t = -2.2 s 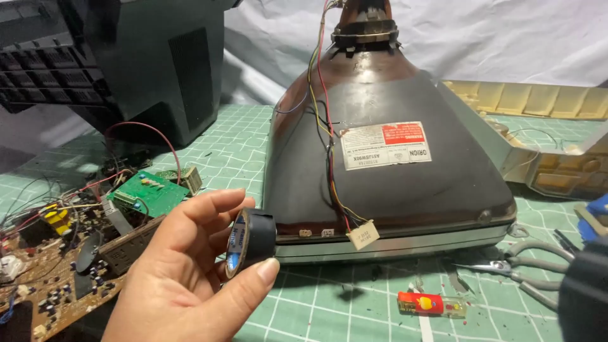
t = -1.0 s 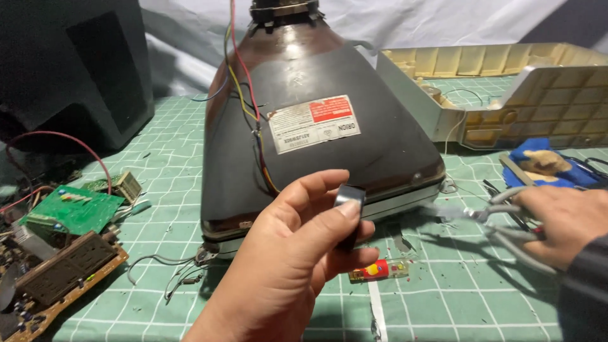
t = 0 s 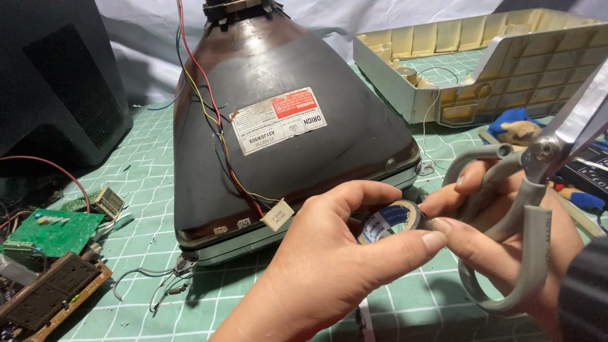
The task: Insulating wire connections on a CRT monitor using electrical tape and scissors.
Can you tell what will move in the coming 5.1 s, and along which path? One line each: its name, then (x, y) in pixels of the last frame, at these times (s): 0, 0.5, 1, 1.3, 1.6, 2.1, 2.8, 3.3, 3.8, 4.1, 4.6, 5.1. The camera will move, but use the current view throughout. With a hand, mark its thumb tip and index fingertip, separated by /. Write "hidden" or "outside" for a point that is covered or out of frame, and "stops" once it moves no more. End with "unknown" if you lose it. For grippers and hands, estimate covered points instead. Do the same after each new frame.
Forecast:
black electrical tape roll: (393, 226) (390, 238) (394, 244) (392, 246) (386, 238) (355, 209) (369, 215) (365, 222) (352, 222) (347, 214) (345, 221) (350, 237)
grey-handled scissors: (536, 171) (523, 176) (511, 156) (497, 156) (471, 159) (455, 280) (445, 265) (446, 269) (443, 250) (440, 236) (432, 239) (494, 232)
left hand: (437, 237)/(408, 203) (436, 253)/(409, 215) (433, 263)/(411, 224) (432, 266)/(406, 229) (412, 245)/(389, 229) (391, 214)/(365, 188) (408, 231)/(383, 185) (399, 240)/(377, 187) (384, 229)/(379, 189) (380, 202)/(378, 210) (370, 198)/(371, 210) (351, 189)/(346, 189)
right hand: (446, 224)/(461, 193) (430, 223)/(454, 197) (433, 221)/(449, 196) (432, 222)/(444, 198) (442, 218)/(428, 199) (447, 301)/(434, 291) (445, 304)/(399, 254) (458, 309)/(432, 278) (443, 304)/(464, 268) (443, 294)/(473, 252) (436, 295)/(468, 256) (475, 262)/(479, 228)

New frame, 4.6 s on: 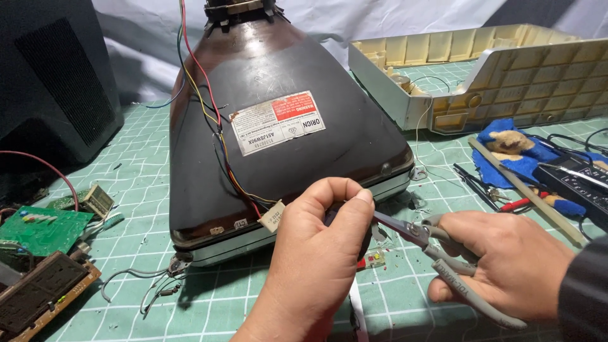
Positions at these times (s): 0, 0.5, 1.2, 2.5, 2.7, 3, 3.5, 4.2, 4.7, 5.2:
black electrical tape roll: (344, 219) (348, 234) (370, 239) (400, 241) stops
grey-handled scissors: (426, 238) (483, 233) (483, 219) hidden hidden (473, 244) stops
small piece of black tape: hidden (355, 190) (378, 197) (331, 193) (322, 192) (310, 195) (298, 188) (294, 193) (297, 175) (301, 184)
left hand: (368, 196)/(369, 208) (350, 188)/(344, 188) (376, 197)/(372, 199) (319, 198)/(322, 199) (315, 191)/(320, 196) (302, 190)/(304, 190) (292, 193)/(296, 188) (276, 205)/(273, 185) (242, 145)/(219, 151) (222, 153)/(206, 157)
right hand: (428, 293)/(458, 256) (464, 263)/(468, 230) (481, 224)/(497, 204) (403, 197)/(397, 200) (352, 191)/(338, 188) (322, 200)/(309, 191) (303, 191)/(296, 194) (306, 191)/(301, 191) (303, 175)/(305, 179) (311, 185)/(308, 187)

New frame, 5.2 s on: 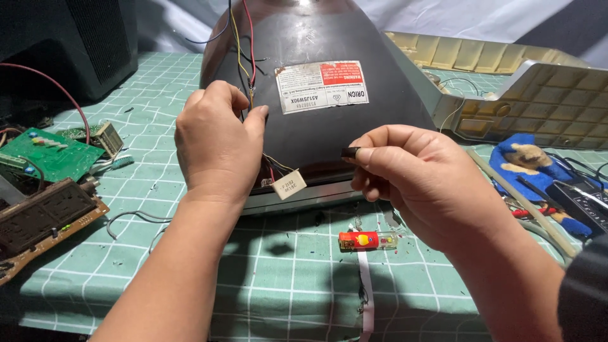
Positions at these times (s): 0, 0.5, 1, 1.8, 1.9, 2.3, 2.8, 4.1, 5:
small piece of black tape: (350, 152) (339, 131) (276, 58) (274, 48) (275, 50) (264, 54) (261, 52) (274, 56) (258, 60)
colored wire bundle with white connector: (252, 93) (248, 89) (263, 80) (256, 70) (253, 68) (251, 57) (256, 60) (245, 59) (243, 59)
left hand: (262, 109)/(246, 110) (246, 93)/(253, 113) (262, 93)/(257, 102) (259, 83)/(253, 82) (254, 75)/(249, 86) (247, 70)/(251, 62) (249, 71)/(256, 61) (247, 56)/(258, 62) (248, 61)/(254, 56)
right hand: (360, 154)/(355, 156) (349, 135)/(351, 138) (284, 69)/(283, 70) (281, 64)/(282, 63) (283, 64)/(282, 64) (272, 70)/(271, 70) (267, 66)/(264, 67) (283, 70)/(280, 71) (266, 72)/(263, 73)

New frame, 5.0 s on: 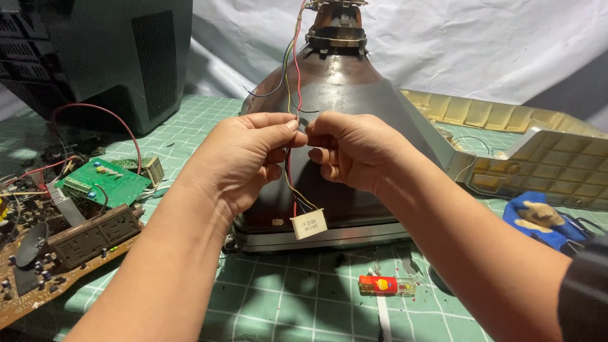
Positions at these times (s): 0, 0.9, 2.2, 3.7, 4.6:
left hand: (300, 126)/(303, 120) (299, 132)/(302, 122) (296, 111)/(305, 123) (306, 123)/(305, 131) (295, 121)/(297, 116)
right hand: (310, 133)/(306, 132) (306, 125)/(311, 126) (312, 126)/(295, 123) (298, 140)/(295, 147) (303, 145)/(299, 148)

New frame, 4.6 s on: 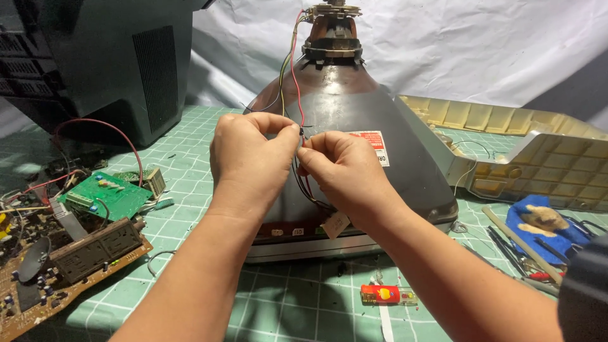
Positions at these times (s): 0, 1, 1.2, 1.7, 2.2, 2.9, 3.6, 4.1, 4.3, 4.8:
left hand: (292, 134)/(294, 129) (298, 119)/(297, 132) (300, 128)/(304, 135) (291, 123)/(302, 132) (305, 121)/(306, 133) (313, 113)/(313, 127) (307, 116)/(306, 125) (297, 118)/(306, 126) (301, 118)/(304, 129) (304, 123)/(305, 133)

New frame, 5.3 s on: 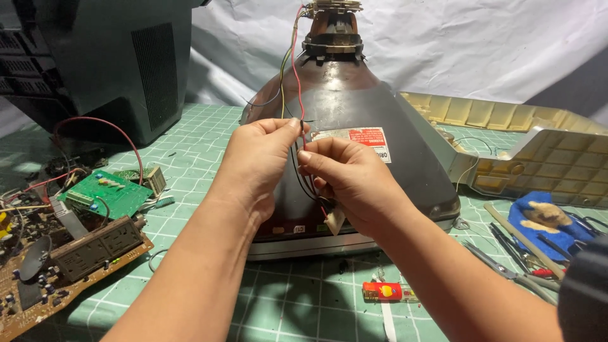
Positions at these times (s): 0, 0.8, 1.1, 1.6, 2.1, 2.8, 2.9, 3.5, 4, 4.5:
small piece of black tape: (302, 126) (315, 131) (304, 128) hidden hidden (294, 130) (294, 132) (295, 128) (292, 139) (303, 143)
colored wire bundle with white connector: (300, 136) (314, 139) (303, 136) (287, 134) (288, 136) (291, 141) (292, 141) (292, 140) (290, 148) (299, 154)
left hand: (300, 119)/(308, 126) (320, 154)/(324, 148) (308, 154)/(307, 151) (285, 153)/(287, 152) (290, 157)/(289, 157) (291, 162)/(288, 161) (291, 161)/(290, 161) (289, 157)/(288, 156) (290, 171)/(288, 171) (303, 173)/(299, 175)
right hand: (299, 156)/(299, 155) (359, 166)/(353, 166) (314, 137)/(308, 139) (289, 124)/(289, 130) (292, 120)/(285, 129) (298, 119)/(294, 134) (301, 118)/(296, 135) (302, 114)/(296, 132) (316, 132)/(310, 145) (506, 201)/(499, 206)

